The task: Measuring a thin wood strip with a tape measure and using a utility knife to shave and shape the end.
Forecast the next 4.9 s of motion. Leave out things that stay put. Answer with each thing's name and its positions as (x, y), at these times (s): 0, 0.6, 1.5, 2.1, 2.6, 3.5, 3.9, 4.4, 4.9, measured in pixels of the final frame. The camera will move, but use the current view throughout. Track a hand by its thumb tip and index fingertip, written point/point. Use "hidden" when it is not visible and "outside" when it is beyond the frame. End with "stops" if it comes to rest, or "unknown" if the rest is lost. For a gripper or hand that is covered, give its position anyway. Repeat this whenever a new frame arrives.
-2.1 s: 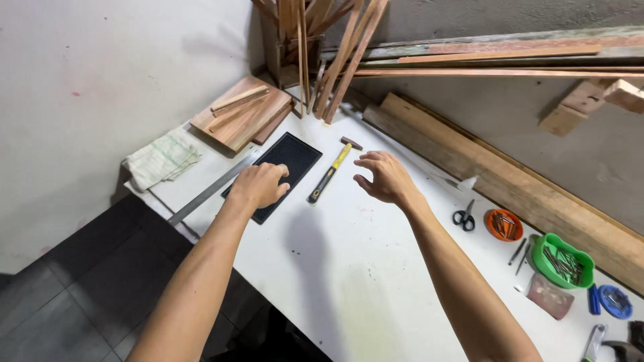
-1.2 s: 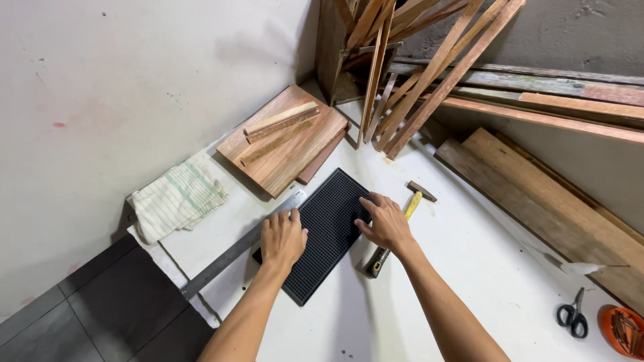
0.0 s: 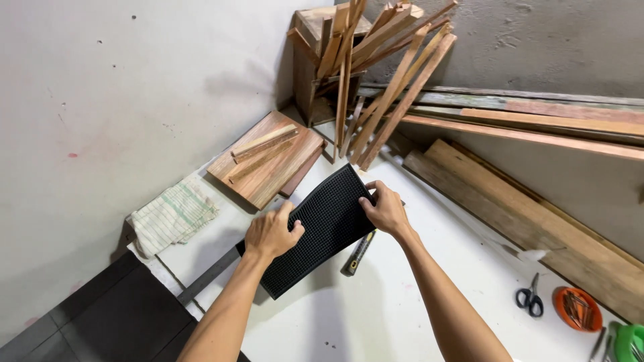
black rubber mat: (315, 230) (468, 296) outside outside outside (494, 337) stops
left hand: (297, 222)/(289, 210) (464, 284)/(462, 266) outside/(506, 333) outside/(498, 334) outside/(501, 345) (455, 345)/(443, 340) (375, 314)/(357, 315) (313, 259)/(302, 257) (316, 125)/(308, 125)
right hand: (362, 199)/(367, 191) (562, 330)/(579, 326) outside outside outside outside outside/(481, 360) (389, 258)/(392, 256) (344, 134)/(348, 138)

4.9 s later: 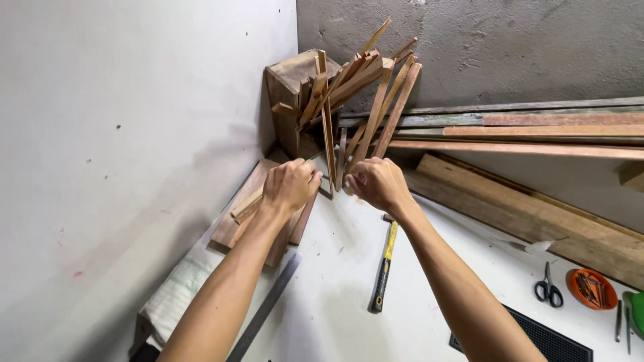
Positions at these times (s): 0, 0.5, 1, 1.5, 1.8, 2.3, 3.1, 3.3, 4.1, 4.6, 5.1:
thin dark wooden stick: (377, 73) (377, 73) (377, 73) (377, 73) (377, 73) (377, 73) (377, 73) (377, 73) (404, 61) (404, 58) (413, 45)
left hand: (319, 172)/(310, 173) (315, 121)/(310, 109) (312, 111)/(310, 104) (317, 111)/(311, 110) (337, 131)/(324, 146) (357, 106)/(351, 83) (351, 116)/(346, 91) (354, 119)/(354, 102) (393, 75)/(392, 70) (372, 100)/(375, 91) (379, 96)/(381, 86)
right hand: (349, 176)/(353, 179) (328, 125)/(332, 120) (328, 115)/(326, 105) (339, 121)/(336, 106) (357, 125)/(356, 121) (371, 90)/(376, 83) (374, 86)/(374, 80) (374, 86)/(374, 79) (404, 61)/(416, 61) (406, 59)/(411, 59) (429, 39)/(433, 38)

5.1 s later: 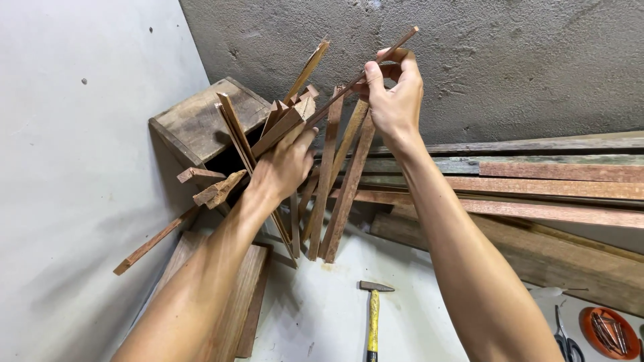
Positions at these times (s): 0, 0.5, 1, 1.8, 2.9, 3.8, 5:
pale flat wood strip: (227, 188) (227, 188) (227, 188) (257, 188) (343, 304) outside outside
thin dark wooden stick: (345, 89) (325, 108) (310, 133) (310, 133) (310, 133) hidden hidden
left hand: (312, 149)/(312, 130) (302, 180)/(298, 166) (266, 227)/(255, 241) (264, 205)/(256, 201) (318, 341)/(320, 332) outside outside
right hand: (371, 62)/(378, 57) (329, 90)/(338, 85) (310, 162)/(310, 163) (268, 200)/(268, 195) (338, 306)/(338, 290) outside outside

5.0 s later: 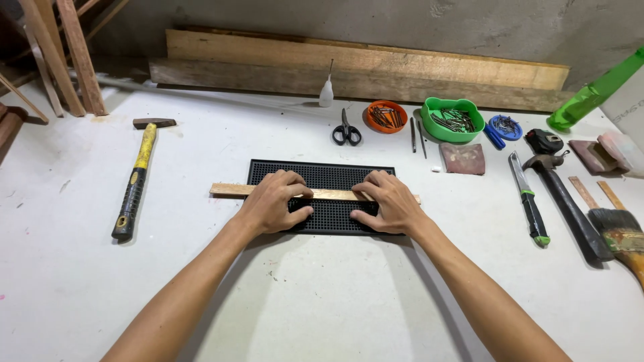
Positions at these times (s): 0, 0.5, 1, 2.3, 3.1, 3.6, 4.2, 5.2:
black and green tape measure: (543, 141) (543, 141) (543, 141) (543, 141) (543, 141) (542, 134) (560, 121) (510, 168)
left hand: (309, 212)/(307, 197) (308, 238)/(303, 189) (315, 230)/(297, 210) (520, 243)/(506, 235) (545, 162)/(540, 152) (539, 117)/(544, 113) (567, 106)/(570, 97) (533, 160)/(524, 161)
right hand: (353, 214)/(358, 192) (352, 242)/(351, 187) (351, 230)/(360, 213) (573, 229)/(573, 225) (587, 164)/(592, 157) (558, 133)/(579, 110) (568, 122)/(593, 95) (526, 196)/(555, 151)

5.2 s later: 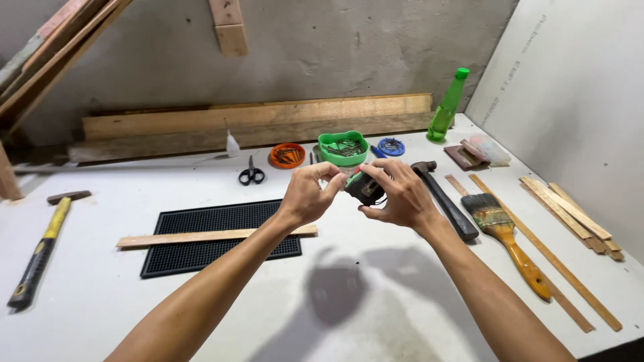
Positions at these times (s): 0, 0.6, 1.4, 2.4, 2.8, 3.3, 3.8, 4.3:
black and green tape measure: (365, 187) (233, 203) (182, 218) (192, 244) (210, 230) (235, 218) (247, 228) (211, 227)
left hand: (345, 178)/(344, 180) (195, 206)/(192, 217) (164, 206)/(189, 190) (205, 246)/(193, 243) (217, 244)/(207, 223) (244, 216)/(238, 210) (253, 230)/(257, 217) (212, 226)/(209, 214)
right hand: (364, 208)/(363, 168) (233, 229)/(221, 182) (182, 236)/(175, 197) (237, 241)/(233, 236) (221, 220)/(223, 228) (252, 211)/(258, 217) (268, 212)/(270, 200) (222, 223)/(227, 226)

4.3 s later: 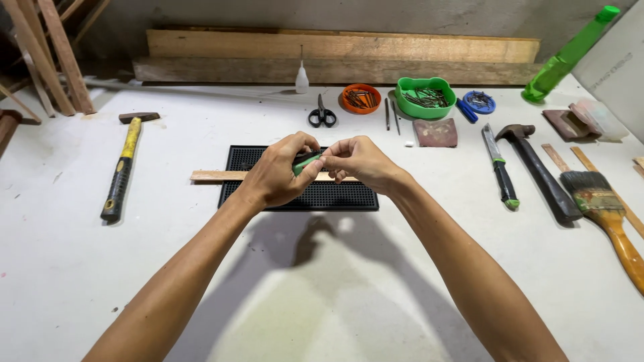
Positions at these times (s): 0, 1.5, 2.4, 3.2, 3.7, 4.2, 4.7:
black and green tape measure: (308, 163) (308, 178) (252, 179) (248, 179) (208, 178) (194, 176) (198, 174)
left hand: (320, 162)/(314, 149) (328, 169)/(318, 183) (268, 174)/(272, 174) (265, 178)/(266, 174) (223, 176)/(224, 170) (213, 175)/(213, 173) (213, 172)/(211, 175)
right hand: (322, 160)/(323, 164) (393, 179)/(401, 185) (332, 182)/(341, 181) (286, 181)/(296, 179) (286, 184)/(296, 181) (284, 183)/(293, 180) (232, 179)/(242, 174)

